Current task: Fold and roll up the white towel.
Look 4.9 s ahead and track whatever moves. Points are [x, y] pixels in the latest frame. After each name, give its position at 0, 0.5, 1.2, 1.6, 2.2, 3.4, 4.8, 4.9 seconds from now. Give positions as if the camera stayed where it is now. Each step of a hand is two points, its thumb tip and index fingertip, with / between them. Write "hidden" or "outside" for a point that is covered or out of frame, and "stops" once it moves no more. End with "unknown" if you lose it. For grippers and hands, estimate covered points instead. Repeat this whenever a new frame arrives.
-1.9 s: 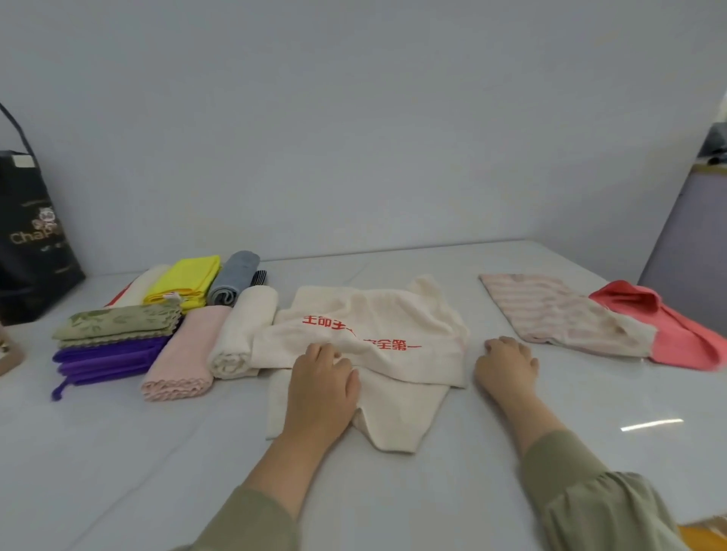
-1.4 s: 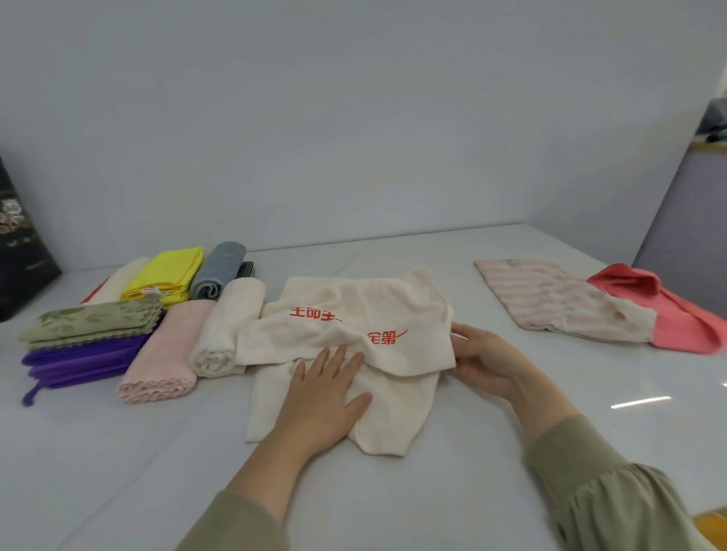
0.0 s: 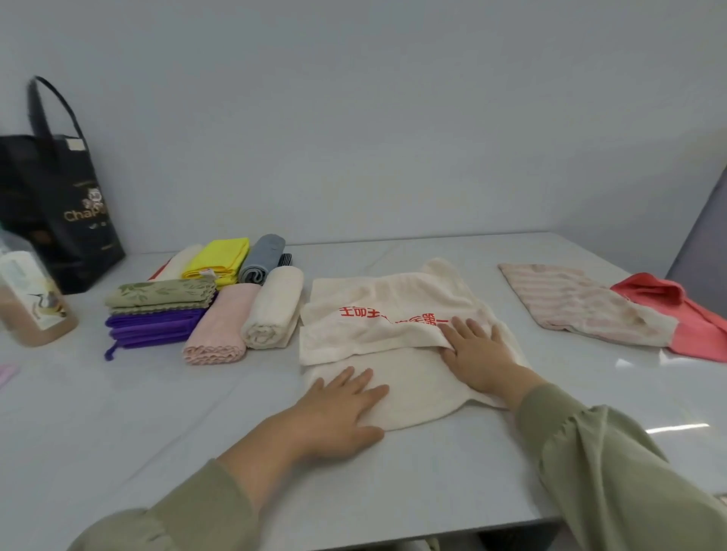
white towel with red lettering: [398, 341] [398, 342] [403, 336] [409, 337] [403, 337] [418, 388] [443, 399] [441, 401]
left hand: [383, 423]/[388, 388] [323, 330]/[328, 325] [377, 339]/[352, 338] [398, 335]/[375, 329] [331, 346]/[340, 336] [377, 377]/[385, 395] [305, 320]/[314, 297] [310, 323]/[318, 303]
right hand: [443, 345]/[440, 322] [475, 333]/[466, 344] [451, 330]/[458, 343] [435, 319]/[457, 346] [478, 347]/[467, 337] [480, 349]/[482, 361] [386, 333]/[396, 314] [383, 334]/[395, 314]

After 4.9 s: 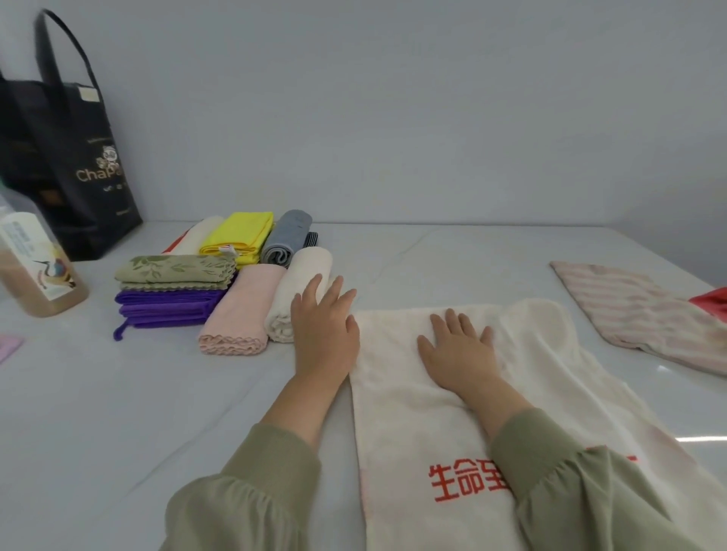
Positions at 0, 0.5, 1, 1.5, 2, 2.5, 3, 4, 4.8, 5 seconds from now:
white towel with red lettering: [488, 420] [448, 417] [468, 419] [470, 418] [468, 415] [466, 395] [469, 339] [466, 396] [501, 384] [504, 385]
left hand: [342, 317]/[351, 294] [370, 313]/[379, 294] [468, 346]/[449, 313] [466, 342]/[450, 311] [464, 340]/[449, 309] [460, 326]/[444, 299] [461, 317]/[456, 288] [406, 345]/[405, 355] [378, 332]/[388, 333] [375, 319]/[374, 340]
right hand: [422, 335]/[436, 312] [427, 318]/[429, 305] [556, 307]/[559, 332] [541, 307]/[551, 318] [540, 299]/[546, 304] [547, 338]/[564, 349] [553, 303]/[572, 303] [472, 338]/[483, 320] [425, 341]/[416, 326] [418, 347]/[408, 329]

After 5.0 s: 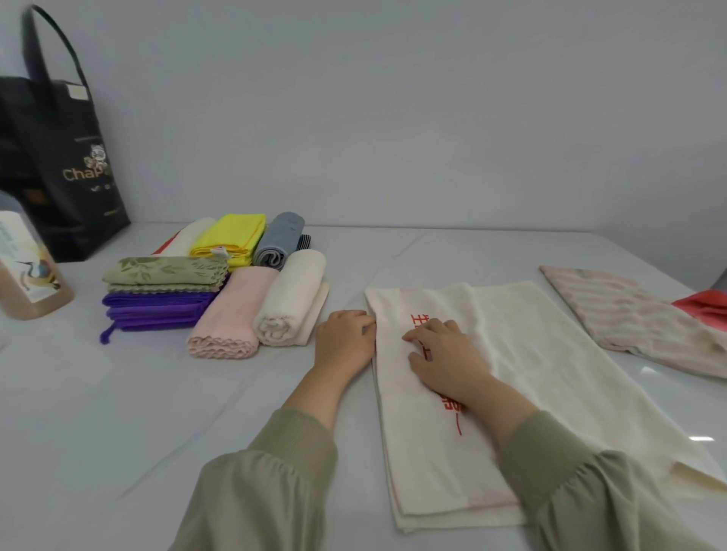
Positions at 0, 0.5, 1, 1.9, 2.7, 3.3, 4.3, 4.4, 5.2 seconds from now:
white towel with red lettering: [496, 386] [479, 395] [481, 391] [468, 381] [453, 354] [457, 360] [467, 354] stops
left hand: [369, 321]/[368, 343] [376, 310]/[380, 322] [372, 299]/[365, 317] [378, 295]/[382, 255] [400, 342]/[388, 316] [402, 348]/[391, 319] [445, 417]/[433, 426] [446, 411]/[433, 425] [473, 456]/[484, 412]
right hand: [411, 350]/[402, 332] [508, 297]/[509, 288] [537, 295]/[535, 294] [492, 311]/[499, 301] [542, 338]/[538, 342] [531, 340]/[540, 336] [509, 425]/[498, 415] [520, 425]/[503, 418] [549, 424]/[528, 407]

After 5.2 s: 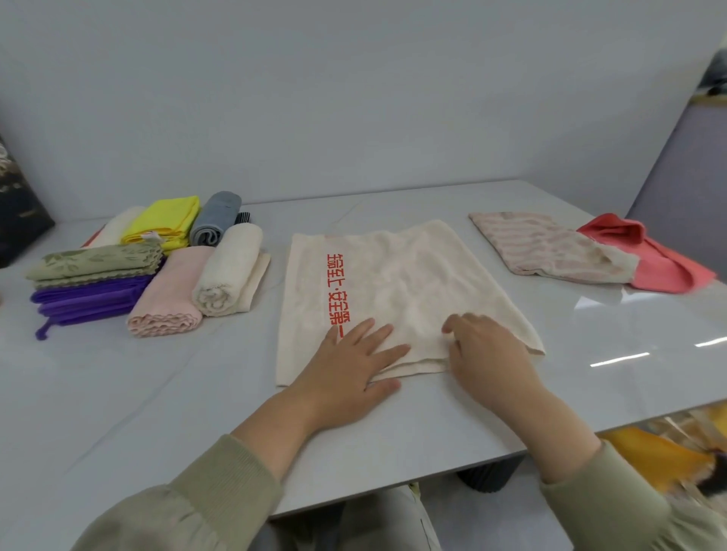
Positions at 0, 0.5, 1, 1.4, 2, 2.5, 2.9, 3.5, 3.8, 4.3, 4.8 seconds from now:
white towel with red lettering: [392, 295] [400, 321] [397, 361] [403, 362] [401, 378] [413, 376] [421, 370] [395, 254] [395, 289] [391, 297] [394, 297]
left hand: [400, 376]/[410, 341] [383, 314]/[382, 288] [352, 286]/[358, 288] [365, 305]/[350, 280] [307, 286]/[300, 299] [301, 286]/[283, 286] [300, 292]/[281, 287] [278, 192]/[295, 199] [287, 273]/[287, 257] [281, 308]/[293, 296] [340, 326]/[335, 310]
right hand: [461, 339]/[446, 330] [419, 311]/[417, 290] [438, 288]/[435, 288] [425, 279]/[431, 262] [453, 282]/[467, 273] [470, 265]/[482, 264] [492, 265]/[492, 263] [494, 173]/[488, 179] [501, 265]/[499, 254] [502, 311]/[485, 302] [410, 322]/[411, 312]

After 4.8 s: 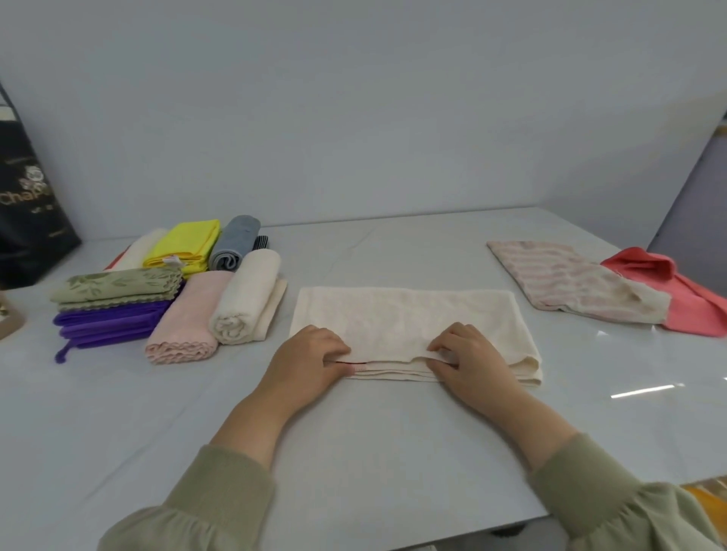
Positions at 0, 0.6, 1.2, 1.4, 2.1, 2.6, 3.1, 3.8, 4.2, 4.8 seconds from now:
white towel with red lettering: [411, 331] [408, 332] [404, 333] [394, 356] [390, 368] [388, 371] [385, 369] [391, 378] [385, 408] [387, 397]
left hand: [355, 359]/[350, 342] [355, 373]/[346, 371] [348, 373]/[338, 375] [356, 408]/[342, 414] [396, 355]/[381, 322] [385, 360]/[378, 323] [384, 358]/[376, 323] [388, 348]/[360, 344] [356, 336]/[351, 324] [327, 331]/[324, 309]
right hand: [428, 358]/[429, 347] [446, 363]/[438, 359] [538, 369]/[523, 362] [534, 380]/[524, 370] [462, 318]/[471, 307] [485, 328]/[466, 312] [493, 312]/[477, 310] [445, 313]/[443, 281] [383, 342]/[392, 318] [394, 326]/[403, 301]

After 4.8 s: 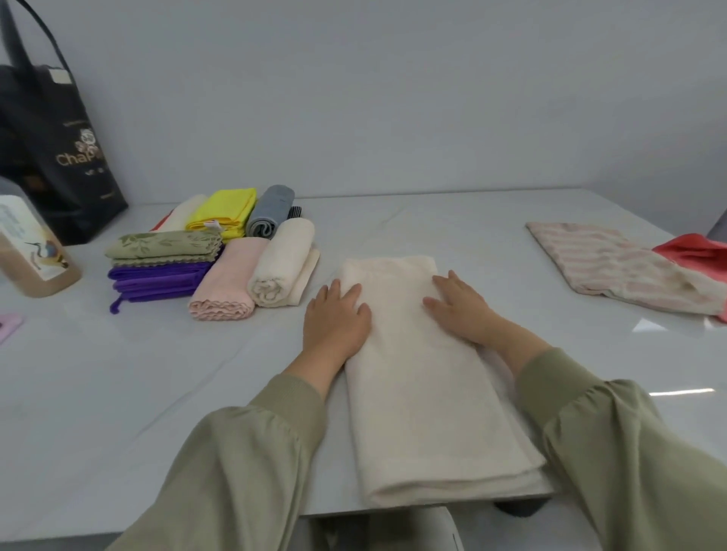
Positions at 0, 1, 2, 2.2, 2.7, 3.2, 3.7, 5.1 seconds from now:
white towel with red lettering: [415, 369] [441, 305] [423, 341] [423, 349] [407, 366] [404, 358] [401, 350] [398, 362]
left hand: [359, 301]/[356, 280] [399, 350]/[407, 348] [367, 324]/[373, 330] [375, 301]/[380, 281] [351, 272]/[348, 290] [361, 281]/[357, 269] [352, 269]/[354, 276] [343, 301]/[351, 267]
right hand: [425, 300]/[436, 277] [423, 301]/[432, 279] [400, 375]/[398, 344] [426, 301]/[418, 292] [451, 273]/[450, 287] [434, 287]/[439, 277] [444, 269]/[442, 277] [438, 298]/[434, 282]

